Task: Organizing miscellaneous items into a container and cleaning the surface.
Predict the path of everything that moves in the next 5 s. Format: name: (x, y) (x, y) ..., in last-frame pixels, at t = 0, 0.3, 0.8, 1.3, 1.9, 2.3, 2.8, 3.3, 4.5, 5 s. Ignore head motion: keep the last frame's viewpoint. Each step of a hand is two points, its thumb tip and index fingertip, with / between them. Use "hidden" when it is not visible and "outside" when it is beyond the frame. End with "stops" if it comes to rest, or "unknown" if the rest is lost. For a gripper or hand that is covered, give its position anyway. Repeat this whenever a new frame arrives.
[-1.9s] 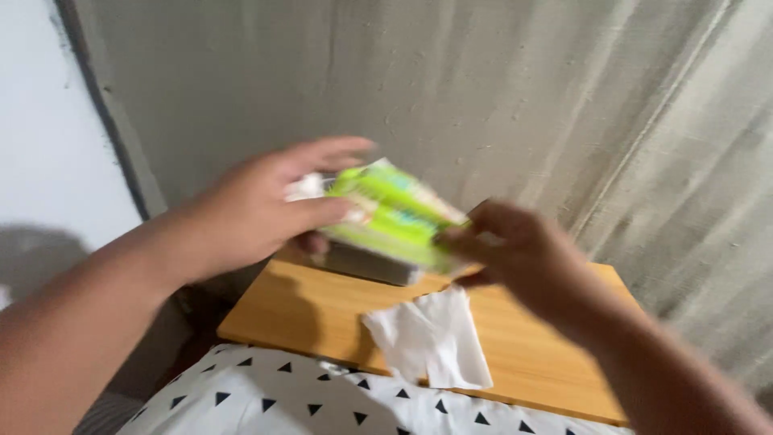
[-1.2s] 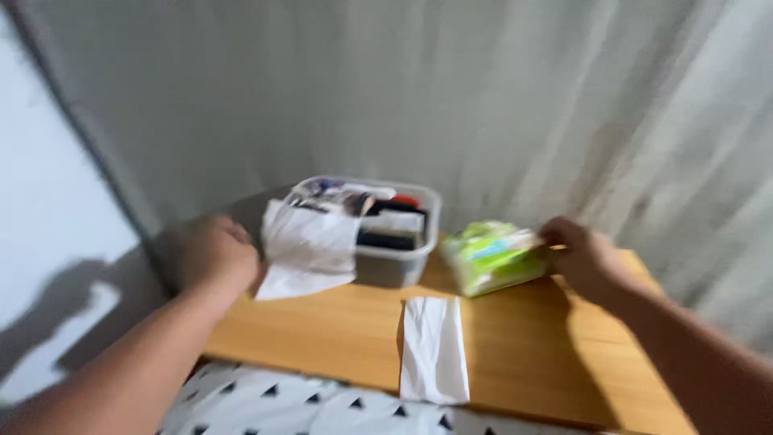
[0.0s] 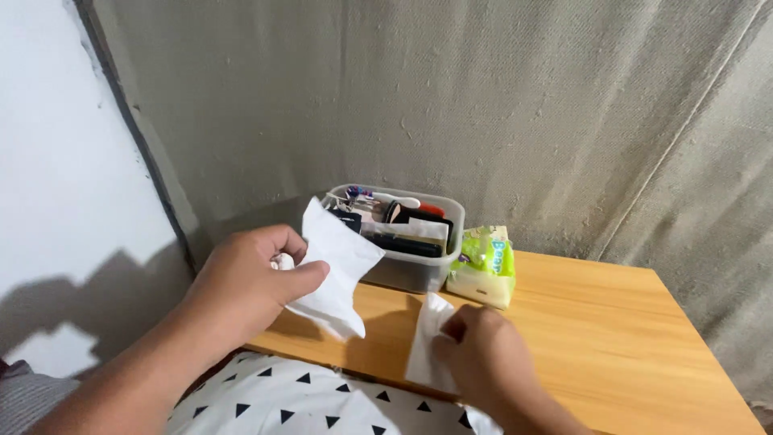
white tissue sheet: (431, 341) (472, 339) (563, 333) (596, 347) (570, 342) (592, 342) (582, 320) (561, 344) (550, 331) (547, 319)
white tissue sheet: (335, 268) (398, 306) (506, 342) hidden hidden hidden hidden hidden hidden hidden
crumpled white tissue wad: (283, 262) hidden hidden hidden hidden (466, 294) (502, 246) hidden (467, 329) (458, 295)
left hand: (327, 263)/(306, 267) (432, 297)/(412, 290) (613, 418)/(580, 397) (547, 319)/(516, 308) (521, 353)/(517, 363) (516, 302)/(477, 266) (547, 272)/(550, 266) (550, 283)/(557, 280) (510, 325)/(516, 328) (495, 289)/(496, 286)
right hand: (434, 338)/(450, 334) (485, 334)/(492, 313) (586, 341)/(533, 357) (582, 342)/(567, 335) (591, 341)/(571, 329) (614, 325)/(589, 318) (614, 328)/(574, 323) (565, 347)/(516, 343) (589, 337)/(584, 348) (567, 331)/(548, 320)

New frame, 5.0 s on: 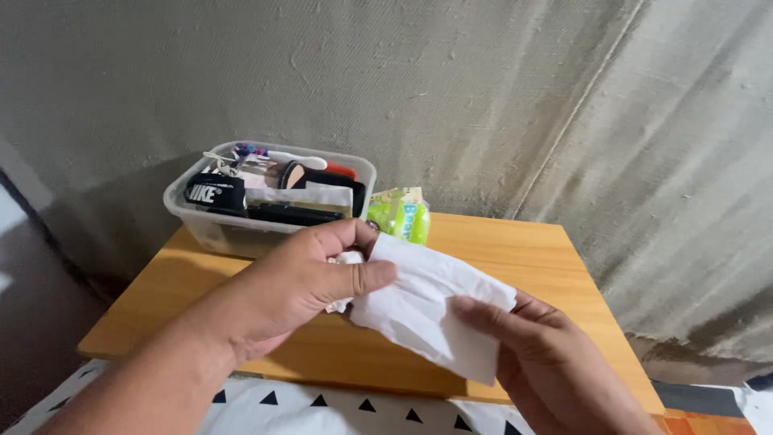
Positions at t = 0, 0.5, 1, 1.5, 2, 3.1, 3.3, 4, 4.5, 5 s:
white tissue sheet: (432, 306) (480, 313) (518, 324) (513, 323) (493, 271) (526, 266) (525, 285) (176, 309) (492, 325) (528, 238)
crumpled white tissue wad: (344, 278) (400, 302) (398, 309) (396, 317) (414, 325) (630, 314) (618, 314) (596, 305) (630, 314) (633, 307)
left hand: (385, 268)/(391, 262) (452, 276)/(443, 281) (438, 295)/(438, 301) (435, 310)/(435, 327) (426, 284)/(427, 320) (557, 295)/(554, 257) (557, 312)/(552, 269) (208, 327)/(210, 277) (522, 372)/(521, 312) (560, 262)/(548, 222)
right hand: (469, 306)/(453, 293) (517, 305)/(489, 298) (539, 340)/(524, 300) (444, 357)/(471, 312) (445, 299)/(447, 277) (622, 318)/(640, 306) (621, 322)/(637, 304) (594, 314)/(613, 297) (624, 324)/(634, 313) (638, 314)/(650, 317)

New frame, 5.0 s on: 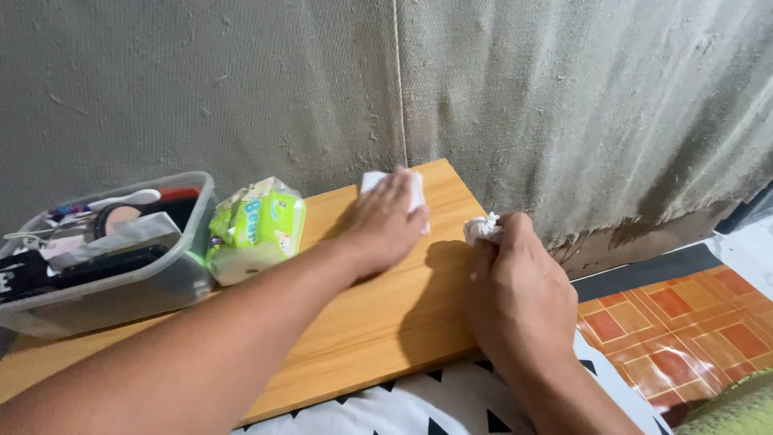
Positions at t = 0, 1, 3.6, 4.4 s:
white tissue sheet: (391, 193) (401, 229) outside (188, 375)
crumpled white tissue wad: (482, 230) (476, 238) (512, 223) (496, 238)
left hand: (425, 206)/(409, 168) (432, 255)/(420, 206) outside/(13, 397) (287, 373)/(207, 331)
right hand: (485, 235)/(502, 233) (481, 244)/(500, 243) (514, 235)/(524, 234) (489, 245)/(523, 245)

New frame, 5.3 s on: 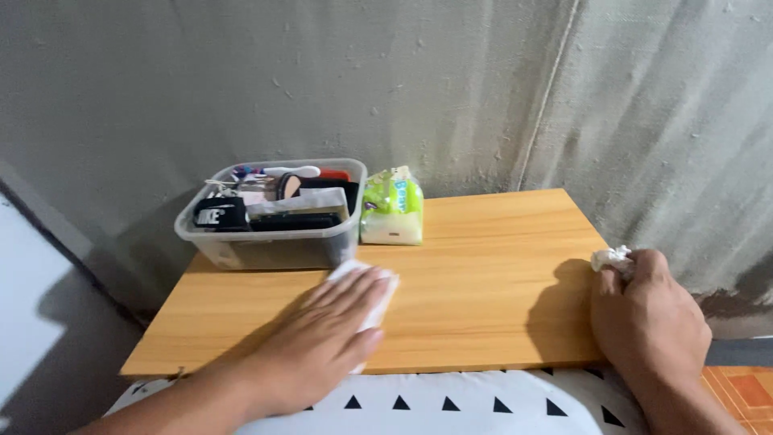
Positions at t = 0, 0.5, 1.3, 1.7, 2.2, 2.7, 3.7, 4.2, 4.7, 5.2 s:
white tissue sheet: (362, 296) (395, 300) (520, 271) (297, 306) (351, 317) (573, 248) (483, 197) (494, 231) (358, 317) (239, 327)
crumpled white tissue wad: (612, 260) (628, 255) (638, 257) (626, 260) (632, 259) (681, 258) (662, 260) (660, 265) (633, 261) (381, 243)
left hand: (376, 332)/(381, 275) (421, 344)/(419, 283) (545, 313)/(540, 258) (325, 337)/(324, 280) (373, 362)/(367, 296) (603, 291)/(594, 237) (517, 210)/(501, 187) (538, 256)/(505, 212) (396, 377)/(377, 285) (303, 374)/(256, 294)
right hand: (607, 267)/(634, 262) (623, 261)/(652, 262) (627, 262)/(653, 262) (613, 266)/(644, 262) (626, 269)/(652, 261) (681, 265)/(702, 268) (654, 263)/(679, 262) (658, 277)/(660, 243) (625, 261)/(627, 251) (343, 203)/(370, 239)

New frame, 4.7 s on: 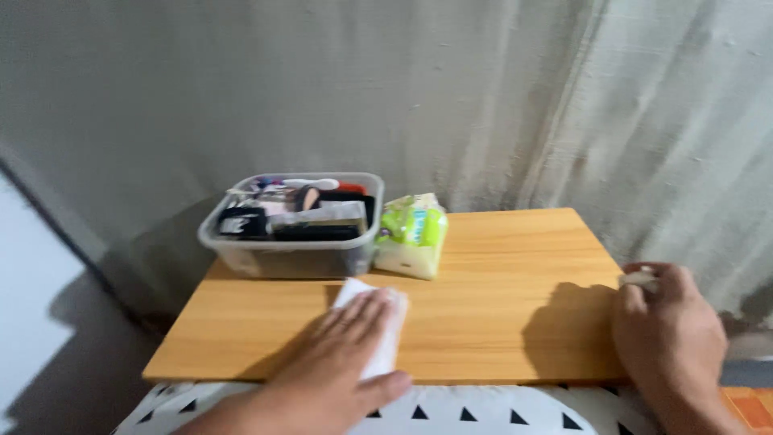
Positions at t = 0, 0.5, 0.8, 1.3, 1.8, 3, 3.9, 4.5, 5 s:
white tissue sheet: (371, 321) (256, 325) (230, 331) (214, 320) (293, 283) (320, 239) (288, 275) (297, 227) (244, 280)
crumpled white tissue wad: (639, 280) (396, 251) (367, 264) (447, 252) (561, 234) hidden (445, 309) stops
clear plastic container of small items: (294, 225) (294, 225) (295, 228) (290, 220) (422, 188) (501, 223) stops
left hand: (407, 381)/(390, 292) (317, 373)/(273, 295) (289, 383)/(245, 298) (247, 339)/(236, 303) (309, 286)/(311, 263) (334, 255)/(331, 241) (295, 290)/(299, 256) (308, 235)/(308, 212) (259, 291)/(258, 255)
right hand: (631, 280)/(633, 270) (362, 211)/(385, 247) (345, 226)/(358, 253) (347, 220)/(349, 244) (535, 194)/(533, 226) (497, 278)/(495, 313) (417, 292)/(434, 301) (413, 288)/(431, 309) (410, 288)/(429, 307)

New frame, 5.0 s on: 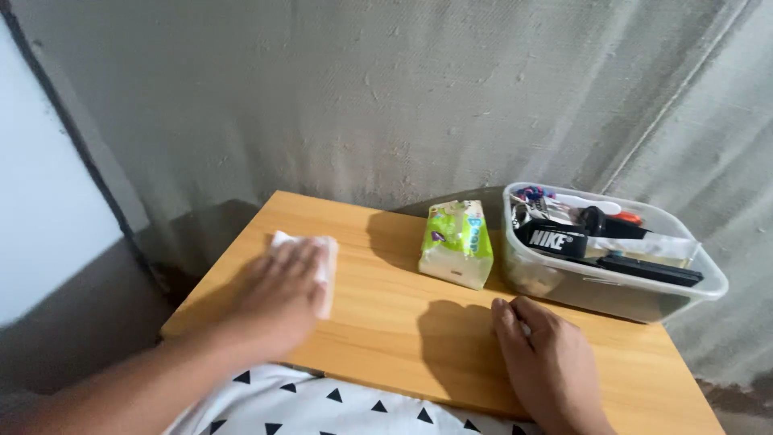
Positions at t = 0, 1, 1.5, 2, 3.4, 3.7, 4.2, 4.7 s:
white tissue sheet: (304, 266) (287, 238) (383, 290) (323, 221) (356, 219) (301, 227) (333, 310) (378, 238)
crumpled white tissue wad: (525, 329) (509, 325) (504, 327) (498, 330) (496, 330) (499, 332) (504, 337) (505, 335)
left hand: (320, 280)/(318, 242) (301, 258)/(299, 223) (393, 316)/(391, 271) (336, 234)/(334, 206) (371, 233)/(369, 206) (320, 241)/(317, 211) (353, 335)/(348, 282) (391, 260)/(388, 229)
right hand: (495, 304)/(509, 327) (475, 313)/(495, 313) (482, 320)/(478, 291) (480, 318)/(478, 292) (480, 322)/(475, 293) (481, 323)/(477, 295) stops

